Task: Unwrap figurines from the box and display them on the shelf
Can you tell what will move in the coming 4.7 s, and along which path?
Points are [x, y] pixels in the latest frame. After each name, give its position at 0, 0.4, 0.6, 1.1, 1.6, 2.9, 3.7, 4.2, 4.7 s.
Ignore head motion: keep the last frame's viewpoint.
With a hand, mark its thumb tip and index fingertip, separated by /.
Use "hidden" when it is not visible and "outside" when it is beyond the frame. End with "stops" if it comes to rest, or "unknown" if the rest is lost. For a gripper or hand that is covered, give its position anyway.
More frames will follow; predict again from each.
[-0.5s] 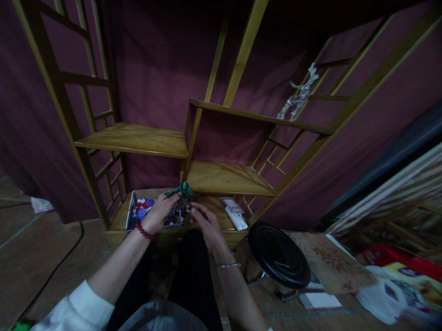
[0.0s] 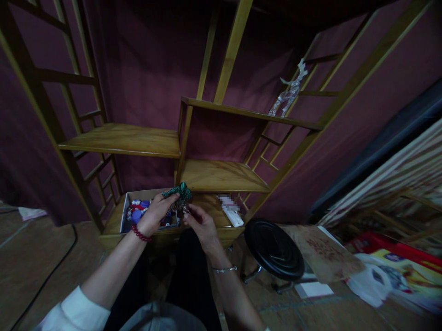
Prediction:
green and bronze action figurine: [182, 197] [186, 197] [188, 196] [192, 195] [192, 195] [198, 188] [199, 190] [203, 190] [209, 190]
left hand: [181, 194]/[184, 194] [187, 196]/[187, 193] [189, 196]/[189, 193] [191, 199]/[193, 196] [191, 199]/[190, 197] [193, 191]/[196, 188] [192, 190]/[195, 189] [196, 191]/[199, 190] [204, 190]/[206, 188]
right hand: [186, 216]/[186, 205] [192, 214]/[193, 206] [194, 213]/[195, 206] [199, 212]/[199, 205] [199, 211]/[199, 204] [214, 200]/[207, 196] [209, 198]/[203, 195] [210, 198]/[205, 196] [212, 195]/[207, 196]

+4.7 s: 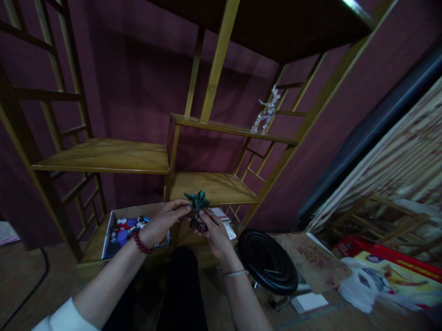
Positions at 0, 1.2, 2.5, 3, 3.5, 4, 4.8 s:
green and bronze action figurine: [198, 207] [206, 194] [202, 188] [202, 188] [210, 187] [217, 185] [241, 175]
left hand: [193, 208]/[195, 205] [206, 193]/[203, 189] [203, 185]/[201, 188] [200, 187]/[199, 190] [206, 188]/[206, 188] [215, 190]/[215, 184] [235, 183]/[226, 180]
right hand: [201, 212]/[197, 213] [209, 199]/[205, 202] [204, 198]/[200, 194] [204, 198]/[199, 195] [212, 198]/[208, 193] [219, 200]/[217, 186] [243, 192]/[240, 181]

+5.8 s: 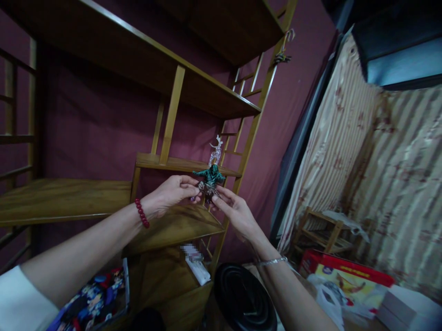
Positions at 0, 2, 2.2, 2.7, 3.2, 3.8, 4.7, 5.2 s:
green and bronze action figurine: [211, 181] [194, 143] [194, 143] [191, 144] [189, 146] stops
left hand: [203, 192]/[203, 186] [188, 153]/[188, 151] [184, 155]/[188, 150] [185, 150]/[186, 151] unknown
right hand: [212, 198]/[212, 186] [194, 154]/[193, 154] [194, 154]/[193, 153] [191, 155]/[190, 155] [191, 156]/[191, 158] [190, 157]/[190, 157] [189, 158]/[190, 159] [188, 160]/[189, 158]

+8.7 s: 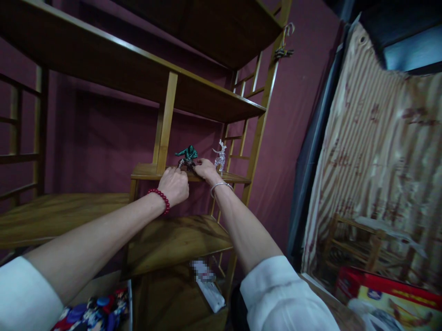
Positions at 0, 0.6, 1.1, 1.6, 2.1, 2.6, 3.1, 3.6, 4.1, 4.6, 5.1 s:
left hand: [190, 183]/[184, 180] [188, 209]/[193, 197] [159, 251]/[167, 248] [129, 288]/[135, 291] [89, 330]/outside outside outside outside outside outside outside
right hand: [194, 167]/[196, 164] [207, 180]/[201, 173] [170, 245]/[162, 241] [137, 289]/[125, 287] outside/[83, 323] outside outside outside outside/[88, 328] outside/[92, 324] outside/[89, 329]

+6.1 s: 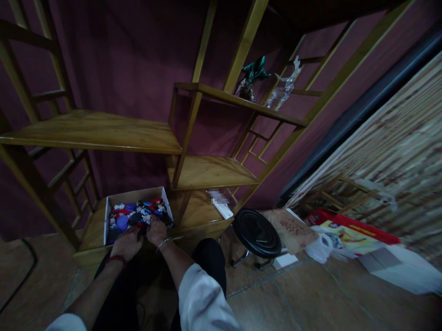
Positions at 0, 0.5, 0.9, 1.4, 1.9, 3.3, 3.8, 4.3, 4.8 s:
left hand: [141, 235]/[142, 233] [141, 234]/[143, 234] [141, 235]/[143, 234] [142, 236]/[143, 235] [139, 236]/[142, 230] [138, 229]/[140, 224] [136, 230]/[140, 221] [137, 230]/[141, 226] [138, 223]/[137, 217]
right hand: [150, 228]/[151, 218] [149, 229]/[151, 219] [149, 231]/[151, 219] [149, 231]/[151, 219] [147, 226]/[152, 215] [144, 222]/[149, 214] [142, 219]/[141, 219] stops

